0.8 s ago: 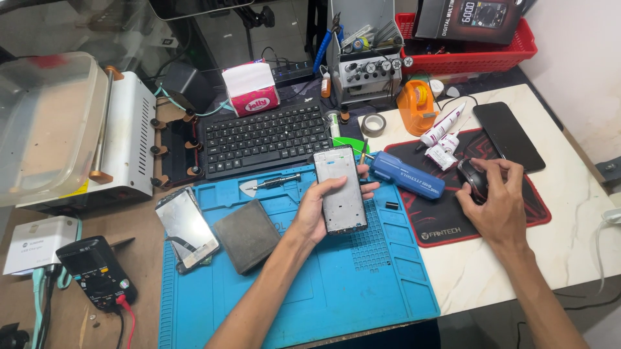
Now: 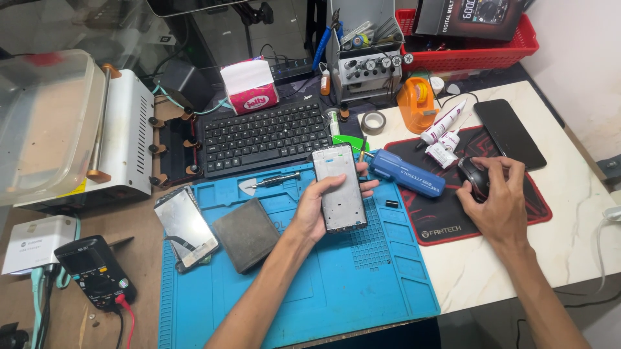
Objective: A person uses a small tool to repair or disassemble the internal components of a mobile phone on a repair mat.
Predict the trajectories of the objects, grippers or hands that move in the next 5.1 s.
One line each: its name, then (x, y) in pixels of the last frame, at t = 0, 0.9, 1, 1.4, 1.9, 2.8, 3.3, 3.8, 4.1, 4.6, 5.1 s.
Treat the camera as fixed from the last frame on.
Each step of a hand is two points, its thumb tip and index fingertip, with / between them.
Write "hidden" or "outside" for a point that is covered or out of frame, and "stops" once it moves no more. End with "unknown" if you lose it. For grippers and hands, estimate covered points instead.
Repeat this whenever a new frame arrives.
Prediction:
phone body with exposed silver frame: (340, 188) (339, 188) (339, 189) (340, 188) (340, 188) (340, 188) (340, 187) (339, 188) (339, 187) (338, 188) (315, 180)
green-handled craft knife: (361, 157) (361, 156) (361, 157) (362, 157) (363, 157) (361, 156) (361, 156) (360, 156) (360, 155) (359, 155) (336, 149)
left hand: (345, 177)/(362, 164) (346, 177)/(363, 164) (346, 177)/(363, 164) (346, 177)/(362, 163) (347, 178)/(362, 163) (346, 177)/(362, 164) (345, 176)/(363, 163) (344, 176)/(362, 163) (344, 176)/(362, 163) (344, 176)/(362, 164) (318, 168)/(339, 154)

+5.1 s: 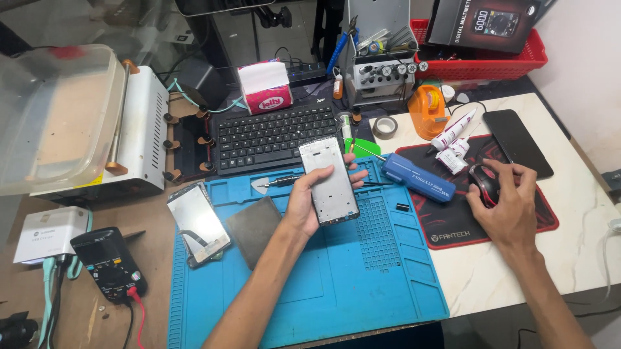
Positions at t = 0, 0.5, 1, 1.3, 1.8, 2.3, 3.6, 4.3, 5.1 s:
phone body with exposed silver frame: (329, 181) (319, 180) (321, 183) (310, 178) (300, 176) (295, 177) stops
green-handled craft knife: (350, 151) (350, 158) (350, 164) (360, 166) (375, 202) (346, 213) (349, 216) stops
left hand: (333, 169)/(352, 157) (324, 166)/(342, 154) (334, 163)/(342, 159) (314, 160)/(329, 152) (303, 161)/(317, 154) (293, 159)/(310, 153) (263, 172)/(300, 151) (258, 171)/(309, 151) (251, 166)/(303, 148)
right hand: (474, 189)/(486, 162) (369, 184)/(361, 157) (352, 181)/(348, 158) (368, 163)/(374, 153) (351, 178)/(350, 169) (321, 195)/(322, 191) (325, 198)/(327, 196) (323, 197)/(326, 194) (328, 202)/(333, 199)

